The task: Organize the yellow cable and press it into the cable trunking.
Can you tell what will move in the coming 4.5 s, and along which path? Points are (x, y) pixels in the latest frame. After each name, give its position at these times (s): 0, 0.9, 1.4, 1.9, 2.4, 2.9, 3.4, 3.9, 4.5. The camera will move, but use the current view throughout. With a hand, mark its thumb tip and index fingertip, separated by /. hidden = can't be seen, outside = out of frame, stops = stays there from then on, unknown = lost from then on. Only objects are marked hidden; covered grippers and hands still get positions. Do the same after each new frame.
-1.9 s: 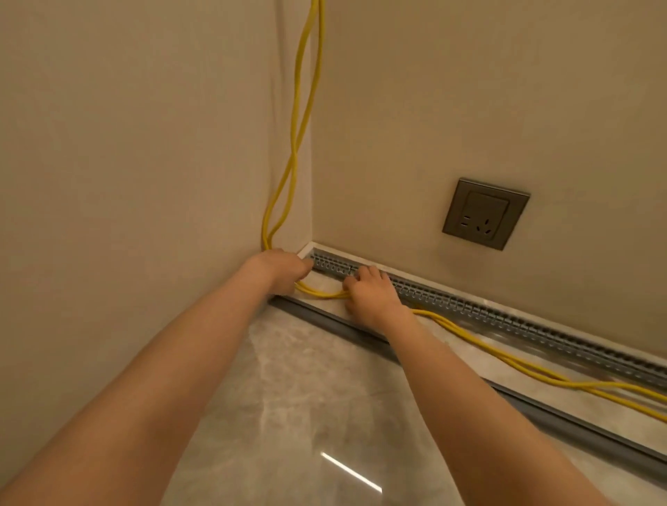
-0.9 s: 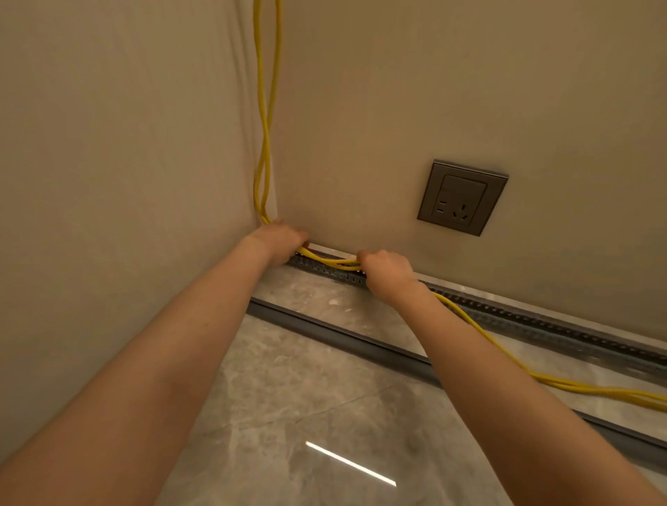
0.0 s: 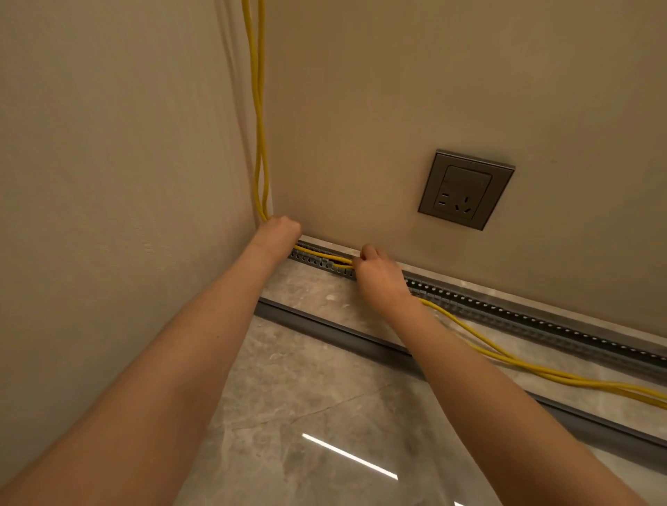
yellow cable: (339, 261) (351, 269) (371, 268) (373, 272) (473, 310) (477, 308) (445, 297) (463, 304) (486, 309)
left hand: (279, 234)/(285, 237) (298, 259)/(303, 243) (314, 265)/(309, 260) (311, 271)/(308, 253) (369, 281)/(378, 265) (369, 298)/(387, 274) (408, 306)/(418, 275) (409, 312)/(426, 283) (455, 319)/(454, 293)
right hand: (366, 271)/(359, 262) (382, 270)/(373, 268) (403, 284)/(387, 264) (404, 277)/(394, 268) (403, 283)/(388, 259) (422, 297)/(414, 281) (481, 313)/(467, 290) (515, 332)/(506, 311) (511, 336)/(499, 311)

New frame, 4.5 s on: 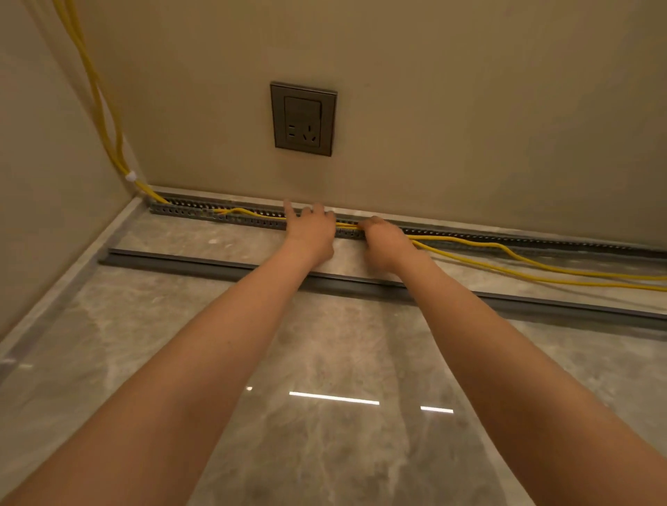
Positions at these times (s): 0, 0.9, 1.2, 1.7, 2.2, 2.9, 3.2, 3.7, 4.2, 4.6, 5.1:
yellow cable: (349, 225) (382, 232) (386, 236) (356, 229) (354, 232) (377, 234) (379, 238) (464, 252) (378, 244) stops
gray slotted cable trunking: (412, 234) (412, 234) (412, 234) (386, 234) (395, 234) (402, 234) (402, 236) (405, 246) (411, 250) (419, 251) (418, 250)
left hand: (323, 237)/(324, 217) (359, 262)/(357, 227) (357, 259)/(370, 228) (410, 258)/(404, 237) (405, 252)/(400, 241) (438, 250)/(431, 236) (430, 245)/(433, 235) (432, 246)/(431, 240) (495, 254)/(478, 254) (496, 254)/(478, 251) (495, 258)/(485, 251)
right hand: (369, 243)/(362, 226) (433, 235)/(420, 224) (420, 253)/(413, 240) (427, 261)/(409, 234) (462, 255)/(445, 233) (483, 260)/(458, 229) (511, 248)/(491, 229) (512, 258)/(498, 245) (512, 256)/(488, 245) (544, 261)/(525, 248) (542, 269)/(526, 257)

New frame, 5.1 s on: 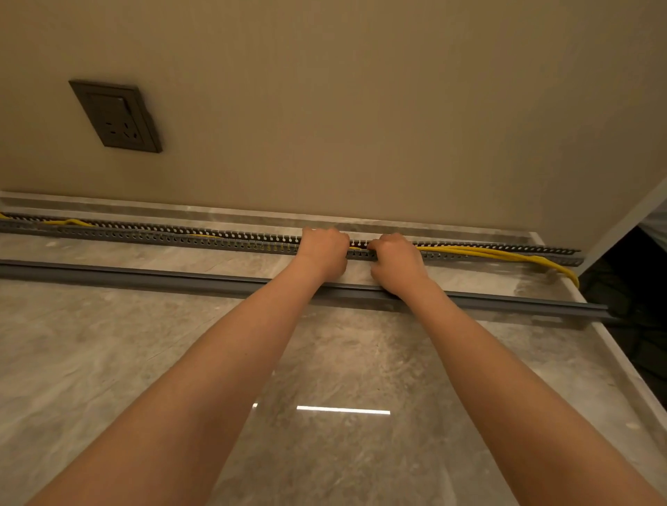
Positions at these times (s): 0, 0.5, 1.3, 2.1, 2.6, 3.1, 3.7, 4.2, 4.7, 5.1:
yellow cable: (206, 236) (210, 236) (311, 246) (332, 245) (339, 247) (339, 247) (341, 248) (349, 247) (357, 248) (360, 248)
gray slotted cable trunking: (266, 243) (272, 244) (315, 247) (340, 250) (351, 251) (359, 252) (375, 253) (379, 252) (384, 252) (393, 252)
left hand: (337, 248)/(336, 242) (353, 264)/(352, 253) (414, 258)/(408, 251) (453, 264)/(445, 243) (452, 268)/(458, 246) (482, 264)/(476, 248) (488, 260)/(477, 255) (498, 255)/(491, 250) (529, 268)/(519, 256) (526, 270)/(516, 258)
right hand: (382, 256)/(375, 246) (408, 263)/(396, 241) (428, 264)/(417, 257) (474, 257)/(455, 248) (507, 247)/(497, 240) (517, 263)/(494, 242) (560, 259)/(545, 237) (561, 252)/(539, 243) (563, 262)/(545, 232) (576, 273)/(577, 261)

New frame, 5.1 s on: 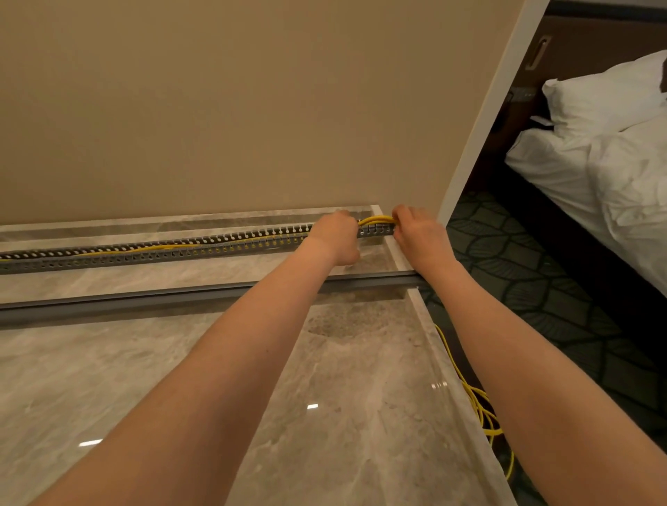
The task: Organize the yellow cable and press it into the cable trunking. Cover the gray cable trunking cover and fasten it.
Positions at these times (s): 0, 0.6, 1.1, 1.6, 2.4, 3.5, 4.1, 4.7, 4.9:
yellow cable: (167, 247) (169, 246) (168, 247) (163, 246) (182, 245) (163, 246) stops
gray slotted cable trunking: (208, 246) (216, 245) (217, 245) (217, 243) (224, 242) (212, 242) stops
gray trunking cover strip: (208, 295) (208, 295) (208, 295) (208, 295) (208, 295) (209, 294) (209, 271) (209, 264) (212, 242)
left hand: (351, 244)/(348, 233) (348, 243)/(348, 235) (354, 235)/(347, 235) (349, 237)/(346, 236) (387, 239)/(389, 219) (373, 298)/(366, 281) (350, 257)/(347, 258) (355, 258)/(360, 238) (353, 233)/(360, 217)
right hand: (402, 239)/(401, 228) (408, 221)/(397, 215) (413, 217)/(399, 212) (410, 224)/(399, 213) (413, 216)/(408, 222) (396, 274)/(392, 262) (400, 250)/(395, 250) (413, 233)/(411, 235) (422, 211)/(417, 212)

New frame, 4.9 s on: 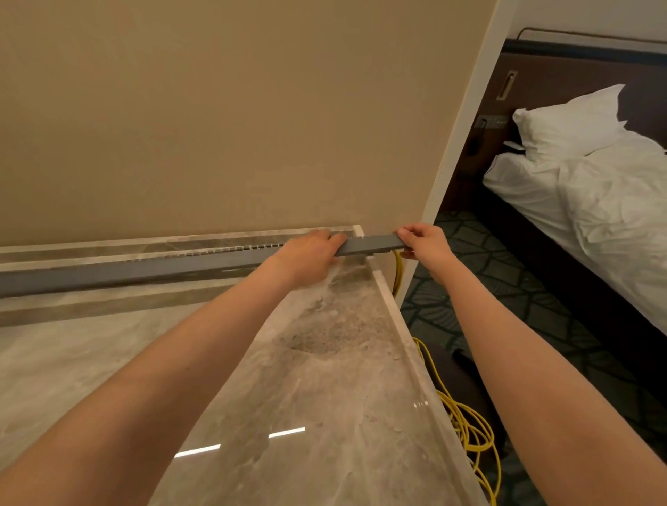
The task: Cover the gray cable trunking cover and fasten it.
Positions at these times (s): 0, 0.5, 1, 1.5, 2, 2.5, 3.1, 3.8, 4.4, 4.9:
gray slotted cable trunking: (203, 254) (203, 254) (203, 254) (203, 254) (207, 262) (223, 260) (228, 260) (231, 263) (216, 263) (211, 268)
gray trunking cover strip: (198, 263) (206, 252) (200, 233) (198, 245) (205, 246) (220, 246) (225, 247) (228, 249) (212, 250) (209, 253)
left hand: (335, 252)/(341, 236) (329, 247)/(337, 228) (314, 239)/(325, 224) (317, 242)/(323, 230) (341, 236)/(330, 235) (364, 235)/(357, 229) (364, 236)/(355, 228) (361, 238)/(356, 229) (359, 241)/(354, 225) (344, 259)/(345, 242)
right hand: (400, 231)/(395, 231) (390, 226)/(392, 227) (380, 233)/(385, 233) (382, 227)/(382, 231) (379, 243)/(377, 234) (379, 244)/(376, 238) (379, 246)/(376, 240) (381, 245)/(374, 243) (374, 237)/(371, 247) (367, 235)/(364, 247)

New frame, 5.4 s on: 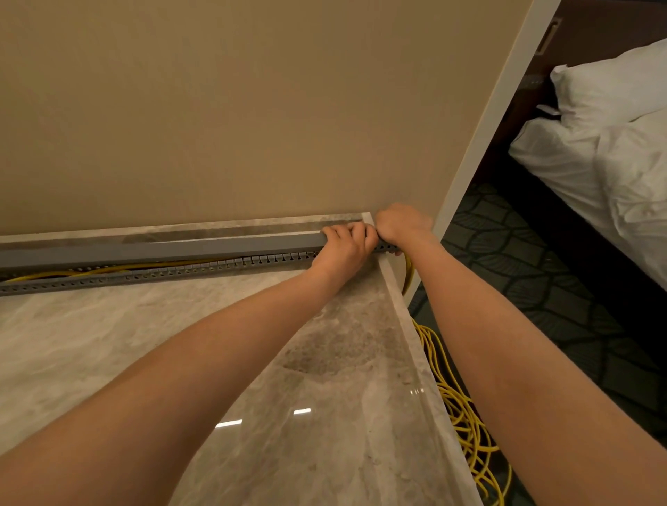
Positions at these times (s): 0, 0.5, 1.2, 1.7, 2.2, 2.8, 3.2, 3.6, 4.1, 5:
gray slotted cable trunking: (198, 268) (184, 269) (107, 273) (80, 278) (37, 283) (78, 279) (77, 281) (89, 280) (70, 284) (84, 289)
gray trunking cover strip: (198, 249) (183, 245) (93, 248) (49, 267) (20, 268) (33, 271) (39, 273) (45, 271) (10, 278) outside
left hand: (345, 223)/(349, 233) (345, 257)/(358, 226) (216, 266)/(210, 234) (164, 263)/(158, 245) (144, 281)/(137, 229) (32, 272)/(44, 258) (38, 280)/(52, 257) outside outside outside
right hand: (382, 217)/(378, 237) (383, 206)/(386, 224) (228, 225)/(241, 240) (178, 269)/(187, 258) (170, 269)/(181, 253) (122, 279)/(138, 250) (90, 278)/(105, 261) (110, 277)/(118, 255) (27, 284)/(36, 270) outside

